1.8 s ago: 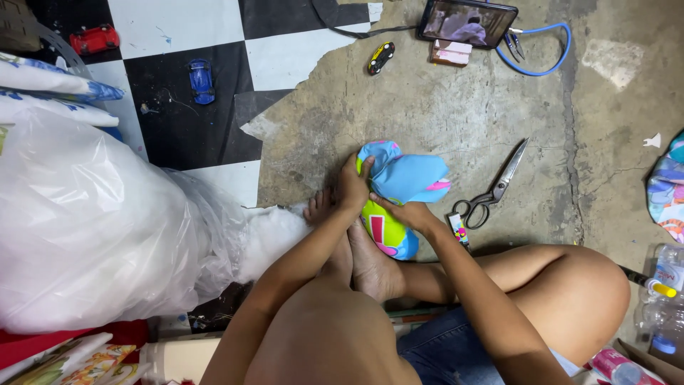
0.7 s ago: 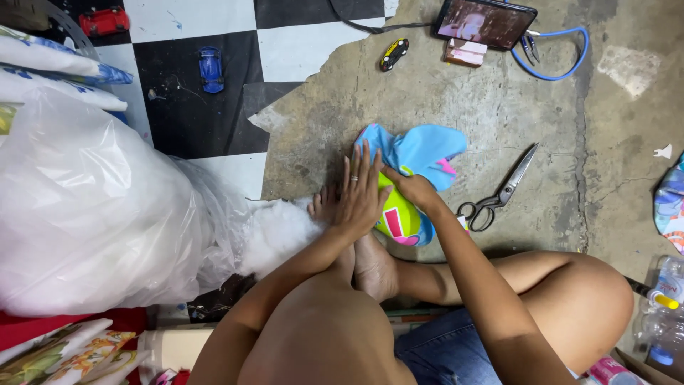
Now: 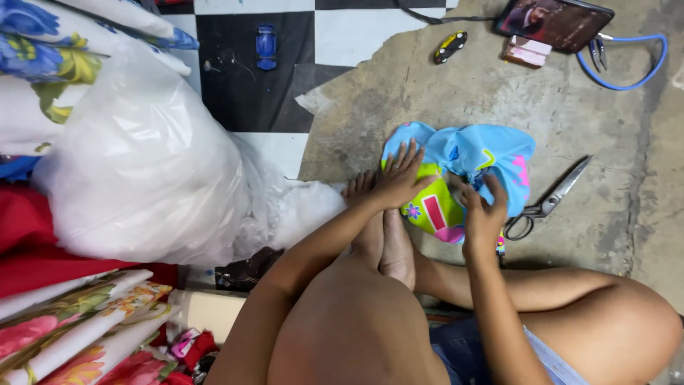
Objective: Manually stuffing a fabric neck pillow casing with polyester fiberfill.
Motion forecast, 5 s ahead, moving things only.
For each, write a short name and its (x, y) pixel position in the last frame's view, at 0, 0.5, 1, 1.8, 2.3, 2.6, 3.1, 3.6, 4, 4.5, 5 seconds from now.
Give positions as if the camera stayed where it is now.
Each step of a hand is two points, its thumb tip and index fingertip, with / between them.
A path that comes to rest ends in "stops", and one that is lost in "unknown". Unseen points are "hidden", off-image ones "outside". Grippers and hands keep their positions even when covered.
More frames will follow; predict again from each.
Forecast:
blue and green neck pillow casing: (449, 171) (405, 186) (405, 186) (405, 186) (452, 184) (462, 177) (437, 202) (438, 204) (440, 194) (432, 204) (430, 182)
white fiberfill clump: hidden hidden (315, 240) (522, 218) (559, 180) (562, 189) (490, 184) (480, 180) (484, 183) (480, 175) (494, 175)
white fiberfill clump: (307, 211) hidden hidden (351, 232) (315, 223) stops
left hand: (429, 176)/(419, 146) (301, 256)/(288, 220) (354, 275)/(329, 238) (330, 261)/(334, 215) (493, 178)/(494, 177) (502, 142)/(502, 143) (460, 171)/(456, 154) (449, 176)/(469, 149) (472, 170)/(487, 139) (465, 174)/(479, 146) (445, 151)/(444, 145)
right hand: (466, 187)/(488, 178) (285, 243)/(269, 223) (319, 277)/(305, 233) (501, 214)/(519, 198) (567, 187)/(579, 167) (541, 200)/(578, 189) (491, 209)/(489, 167) (475, 178)/(489, 157) (491, 175)/(506, 165) (485, 162)/(505, 156) (483, 184)/(532, 167)

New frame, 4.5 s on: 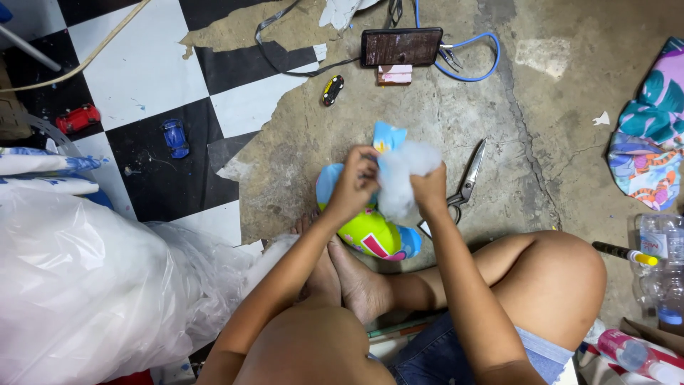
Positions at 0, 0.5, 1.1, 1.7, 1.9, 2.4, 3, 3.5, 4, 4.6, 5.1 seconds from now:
blue and green neck pillow casing: (366, 214) (363, 195) (358, 207) (364, 219) (369, 220) (359, 215) (365, 218) (365, 215) (362, 209) (367, 196) (344, 175)
white fiberfill clump: (404, 176) (415, 173) (401, 185) (390, 181) (399, 175) (387, 182) (393, 188) (398, 178) (362, 169) hidden hidden
left hand: (378, 180)/(378, 153) (359, 165)/(357, 161) (353, 165)/(347, 143) (372, 171)/(381, 157) (373, 175)/(384, 165) (359, 173)/(366, 157) (378, 195)/(380, 164) (379, 195)/(381, 158) (352, 167)/(346, 143) (375, 187)/(374, 151) (354, 169)/(353, 146)
right hand: (402, 164)/(420, 154) (409, 184)/(443, 156) (389, 179)/(395, 164) (385, 167)/(394, 164) (386, 162)/(399, 163) (400, 166)/(391, 166) (389, 176)/(394, 168) (392, 179)/(403, 166) (357, 191)/(374, 157) (373, 164)/(393, 153) (344, 185)/(347, 163)

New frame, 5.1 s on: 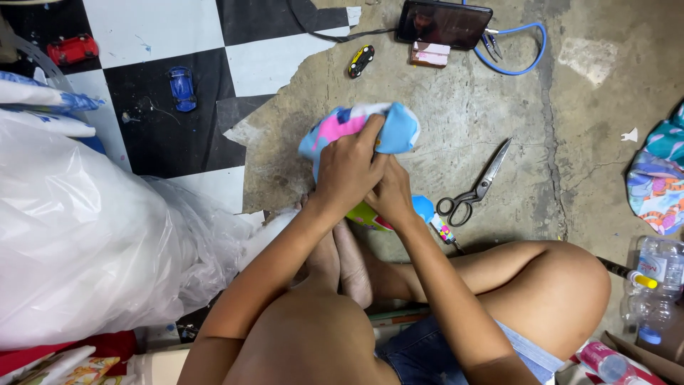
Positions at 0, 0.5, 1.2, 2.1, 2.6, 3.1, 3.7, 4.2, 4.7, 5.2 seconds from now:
blue and green neck pillow casing: (366, 155) (374, 182) (367, 182) (370, 160) (371, 176) (398, 172) (402, 190) (404, 193) (407, 196) (405, 188)
left hand: (385, 151)/(388, 126) (368, 137)/(362, 145) (379, 145)/(375, 137) (342, 112)/(341, 120) (372, 126)/(376, 140) (374, 179)/(373, 164) (393, 154)/(396, 158) (395, 164)/(388, 149) (387, 162)/(388, 175) (392, 179)/(384, 155)
right hand: (365, 166)/(373, 143) (362, 142)/(367, 144) (350, 188)/(354, 164) (334, 178)/(358, 136) (350, 202)/(353, 184) (389, 137)/(404, 132) (375, 191)/(392, 173) (374, 191)/(388, 176) (358, 209)/(375, 198) (385, 172)/(400, 166)

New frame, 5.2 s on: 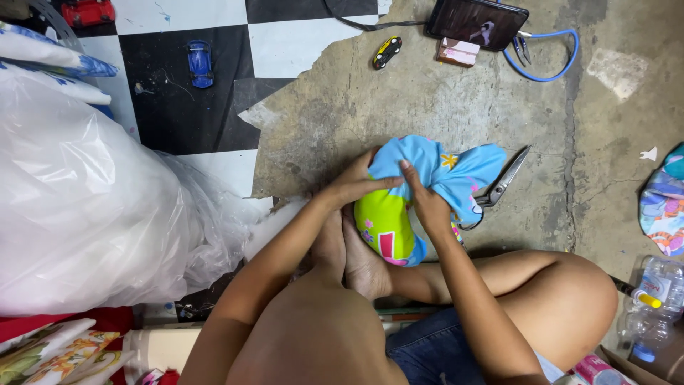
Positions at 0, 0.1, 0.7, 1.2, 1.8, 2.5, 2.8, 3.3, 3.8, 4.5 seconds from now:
blue and green neck pillow casing: (417, 187) (417, 185) (415, 193) (412, 186) (415, 174) (404, 171) (394, 175) (391, 165) (369, 156) (411, 154)
white fiberfill clump: (274, 225) (274, 225) (274, 225) (274, 225) (274, 225) (274, 225) (274, 225) (274, 225) (274, 225) (302, 208)
left hand: (405, 178)/(397, 152) (405, 171)/(393, 149) (412, 169)/(400, 159) (387, 145)/(384, 144) (402, 166)/(390, 142) (364, 130)/(373, 149) (371, 120)/(371, 145) (400, 183)/(393, 149) (348, 143)/(352, 129) (301, 236)/(278, 195)
right hand: (399, 170)/(412, 164) (402, 172)/(416, 165) (371, 192)/(384, 187) (362, 189)/(381, 186) (393, 134)/(399, 157) (373, 175)/(396, 163) (365, 171)/(384, 161) (414, 121)/(403, 136) (373, 196)/(387, 172) (321, 218)/(314, 182)

